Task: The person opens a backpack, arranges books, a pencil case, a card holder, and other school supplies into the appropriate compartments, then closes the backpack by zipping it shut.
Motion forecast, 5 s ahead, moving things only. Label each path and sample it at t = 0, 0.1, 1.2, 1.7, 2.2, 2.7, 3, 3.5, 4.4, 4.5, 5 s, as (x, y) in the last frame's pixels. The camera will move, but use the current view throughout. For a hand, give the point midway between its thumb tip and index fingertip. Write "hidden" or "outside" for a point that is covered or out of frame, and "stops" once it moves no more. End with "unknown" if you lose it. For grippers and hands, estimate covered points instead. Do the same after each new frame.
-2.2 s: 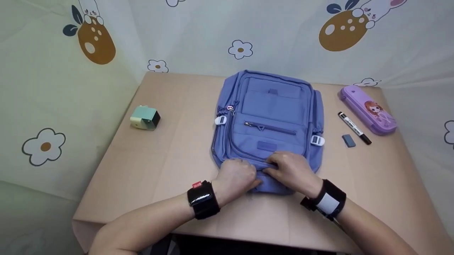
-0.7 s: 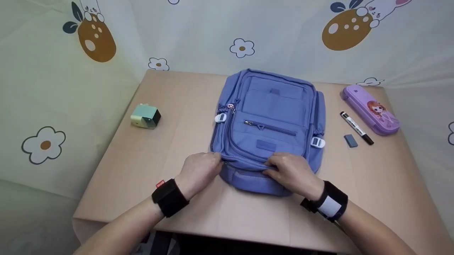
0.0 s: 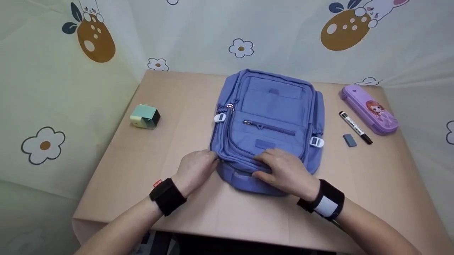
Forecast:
left hand: (212, 165) (212, 165) (201, 146) (201, 146) (201, 147) (203, 138) (204, 131) (207, 124) (210, 119) stops
right hand: (250, 170) (244, 169) (244, 171) (235, 167) (223, 160) (226, 160) (228, 161) (228, 162) stops

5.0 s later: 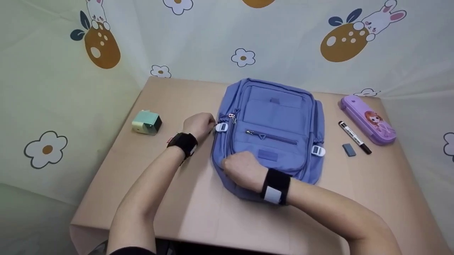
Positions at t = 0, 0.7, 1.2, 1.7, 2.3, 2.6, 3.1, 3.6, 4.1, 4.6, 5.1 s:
left hand: (211, 126) (229, 119) (227, 119) (227, 119) (224, 121) (223, 124) (225, 128) (223, 129) (223, 129) (222, 129) (220, 141)
right hand: (227, 171) (234, 159) (239, 126) (236, 126) (236, 127) unknown

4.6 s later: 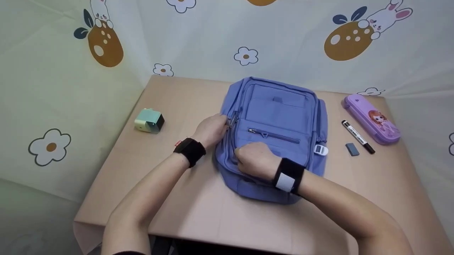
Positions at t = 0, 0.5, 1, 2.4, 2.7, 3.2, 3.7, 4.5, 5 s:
left hand: (225, 127) (222, 140) (223, 139) (221, 149) (221, 148) (221, 149) (221, 151) (230, 166) (229, 165)
right hand: (240, 163) (241, 163) (250, 168) (259, 169) (264, 173) (273, 180) (276, 175) (275, 174) (293, 177)

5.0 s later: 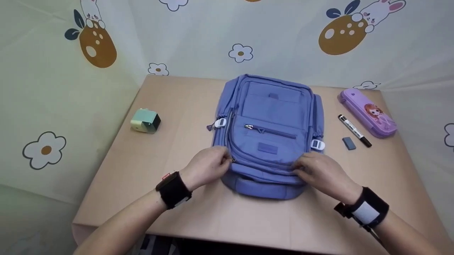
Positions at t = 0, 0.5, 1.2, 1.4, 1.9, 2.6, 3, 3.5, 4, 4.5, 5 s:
left hand: (226, 163) (227, 164) (251, 172) (251, 171) (251, 170) (265, 177) (264, 179) (241, 161) (238, 167) (238, 163) (238, 162)
right hand: (290, 173) (289, 174) (289, 172) (289, 173) (296, 174) (296, 172) (296, 173) (296, 173) (296, 172) (268, 172) (264, 170)

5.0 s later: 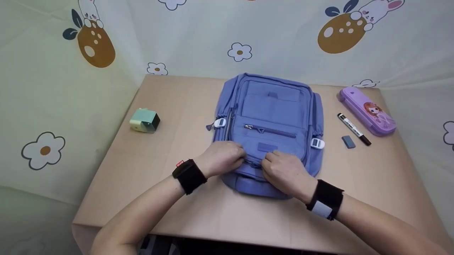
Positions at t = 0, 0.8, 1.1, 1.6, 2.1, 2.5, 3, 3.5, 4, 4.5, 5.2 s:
left hand: (237, 161) (237, 162) (239, 161) (238, 161) (237, 163) (261, 169) (270, 171) (268, 170) (269, 171) (294, 169) (294, 169)
right hand: (264, 169) (260, 173) (271, 173) (284, 178) (299, 178) (296, 180) (299, 175) (307, 172) (311, 164) (312, 164) (314, 162)

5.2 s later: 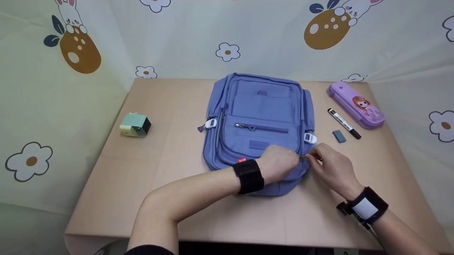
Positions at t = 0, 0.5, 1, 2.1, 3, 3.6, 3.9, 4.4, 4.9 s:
left hand: (286, 166) (283, 165) (282, 165) (282, 166) (281, 166) (285, 159) (262, 155) (223, 124) (226, 115)
right hand: (306, 159) (306, 146) (303, 149) (307, 127) (304, 138) (288, 147) (290, 141) (296, 127) (298, 112)

